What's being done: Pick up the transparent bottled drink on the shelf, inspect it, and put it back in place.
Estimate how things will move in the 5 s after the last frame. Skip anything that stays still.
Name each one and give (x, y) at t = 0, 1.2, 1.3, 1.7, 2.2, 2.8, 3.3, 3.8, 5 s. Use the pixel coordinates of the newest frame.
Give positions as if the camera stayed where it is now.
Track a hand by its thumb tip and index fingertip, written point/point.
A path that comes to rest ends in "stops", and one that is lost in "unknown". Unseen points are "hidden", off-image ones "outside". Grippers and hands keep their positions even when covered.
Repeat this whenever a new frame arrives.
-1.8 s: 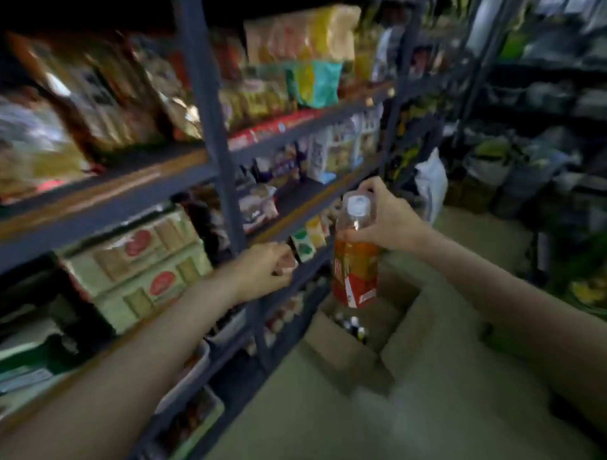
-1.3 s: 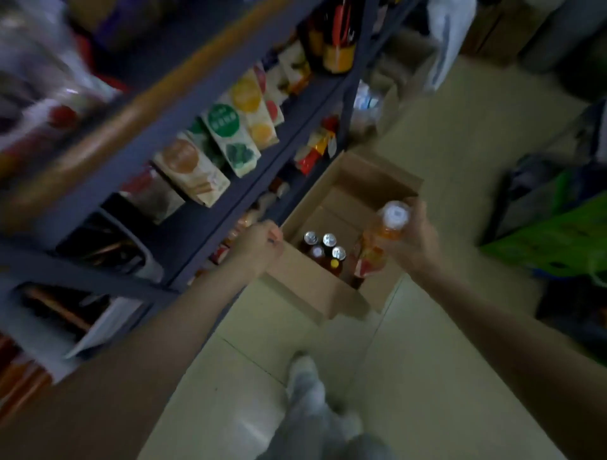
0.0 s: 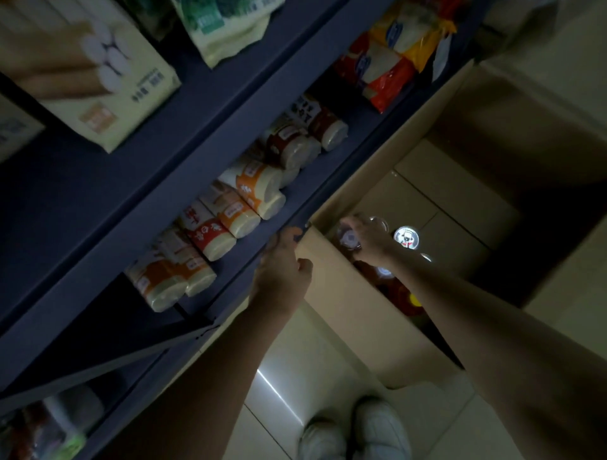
clear drink bottle with gold and red label: (349, 239) outside outside hidden hidden hidden hidden hidden hidden

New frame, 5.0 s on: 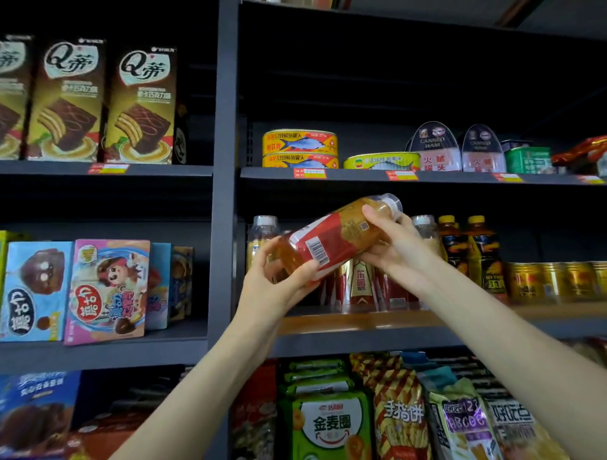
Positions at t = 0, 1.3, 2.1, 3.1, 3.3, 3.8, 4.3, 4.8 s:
clear drink bottle with gold and red label: (337, 235) (504, 244) outside outside outside hidden hidden hidden
left hand: (320, 267)/(292, 231) (429, 294)/(439, 267) outside outside outside (502, 272)/(488, 248) (292, 276)/(287, 241) (280, 278)/(278, 241)
right hand: (360, 212)/(372, 206) (497, 243)/(530, 200) outside outside outside (545, 246)/(541, 215) (304, 251)/(307, 216) (291, 240)/(295, 223)

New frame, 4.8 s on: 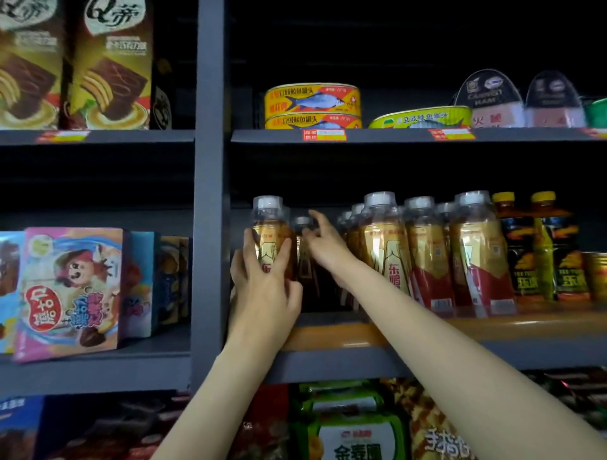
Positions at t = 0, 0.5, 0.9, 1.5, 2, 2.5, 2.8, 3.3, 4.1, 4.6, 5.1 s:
clear drink bottle with gold and red label: (305, 264) (305, 264) (312, 264) (326, 255) (412, 201) (434, 208) (423, 211) (417, 232) (406, 237) (435, 224) (439, 211)
left hand: (289, 275)/(286, 228) (296, 273)/(289, 226) (293, 275)/(288, 229) (287, 275)/(283, 235) (408, 267)/(347, 198) (420, 250)/(377, 172) (410, 277)/(368, 232) (427, 273)/(377, 177) (412, 323)/(364, 256) (305, 275)/(326, 235) (306, 293)/(313, 253)
right hand: (303, 227)/(309, 206) (295, 219)/(307, 208) (303, 226)/(310, 216) (306, 210)/(329, 184) (468, 121)/(475, 130) (476, 174)/(466, 188) (479, 179)/(482, 151) (449, 197)/(429, 217) (433, 252)/(424, 196) (408, 256)/(449, 162) (502, 180)/(478, 203)

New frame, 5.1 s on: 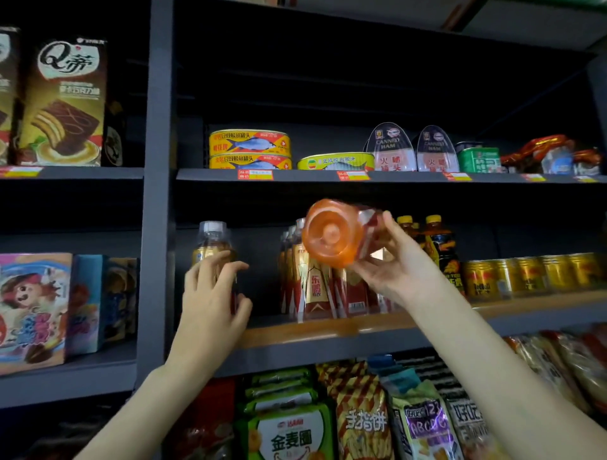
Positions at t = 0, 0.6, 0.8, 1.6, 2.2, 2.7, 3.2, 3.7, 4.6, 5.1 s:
clear drink bottle with gold and red label: (341, 233) (297, 235) (272, 244) (266, 273) (272, 277) (266, 275) (262, 276) hidden hidden hidden
left hand: (240, 301)/(246, 269) (233, 301)/(225, 254) (224, 306)/(209, 255) (231, 295)/(220, 256) (230, 297)/(221, 261) (231, 299)/(221, 263) (228, 307)/(221, 271) (490, 282)/(484, 262) outside outside
right hand: (376, 213)/(371, 227) (284, 223)/(334, 168) (248, 240)/(294, 173) (253, 259)/(267, 206) (259, 280)/(241, 235) (259, 249)/(244, 231) (285, 267)/(272, 228) outside outside outside

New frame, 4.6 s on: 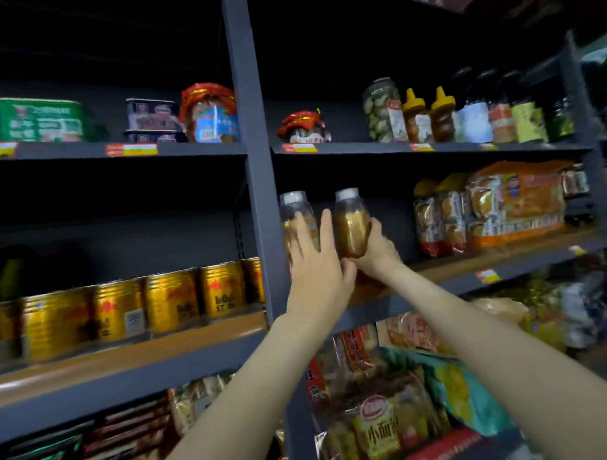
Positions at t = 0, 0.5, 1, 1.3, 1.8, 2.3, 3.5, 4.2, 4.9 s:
clear drink bottle with gold and red label: (353, 232) (392, 230) (382, 161) (117, 109) hidden hidden hidden hidden hidden
clear drink bottle with gold and red label: (299, 235) (339, 228) (292, 152) outside hidden hidden hidden hidden hidden
left hand: (345, 252)/(323, 203) (351, 248)/(305, 208) (336, 169)/(236, 124) outside unknown
right hand: (340, 259)/(371, 217) (372, 256)/(404, 212) (343, 203)/(404, 152) (136, 173)/(217, 88) outside unknown

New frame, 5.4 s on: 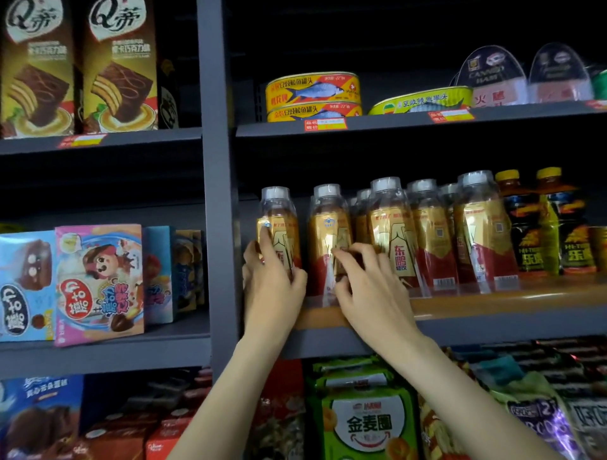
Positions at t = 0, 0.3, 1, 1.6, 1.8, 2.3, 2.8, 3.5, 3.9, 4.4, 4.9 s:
clear drink bottle with gold and red label: (330, 241) (332, 203) stops
clear drink bottle with gold and red label: (278, 239) (278, 238) (375, 223) (409, 229) (380, 228) (378, 232) (380, 250) (377, 265) (394, 274) (401, 277) (393, 267)
left hand: (296, 264)/(260, 220) (304, 264)/(254, 216) (355, 278)/(358, 192) (401, 333)/(364, 253) (385, 314)/(327, 227) (373, 294)/(338, 193) (360, 343)/(317, 244) (357, 327)/(331, 224) (348, 332)/(325, 277) (337, 371)/(317, 290) (356, 367)/(343, 270)
right hand: (338, 271)/(330, 240) (331, 270)/(339, 234) (375, 224)/(381, 189) (454, 146)/(434, 162) (428, 172)/(413, 185) (428, 194)/(399, 213) (405, 226)/(387, 216) (406, 231)/(391, 241) (423, 259)/(401, 250) (445, 256)/(417, 236) (397, 341)/(397, 222)

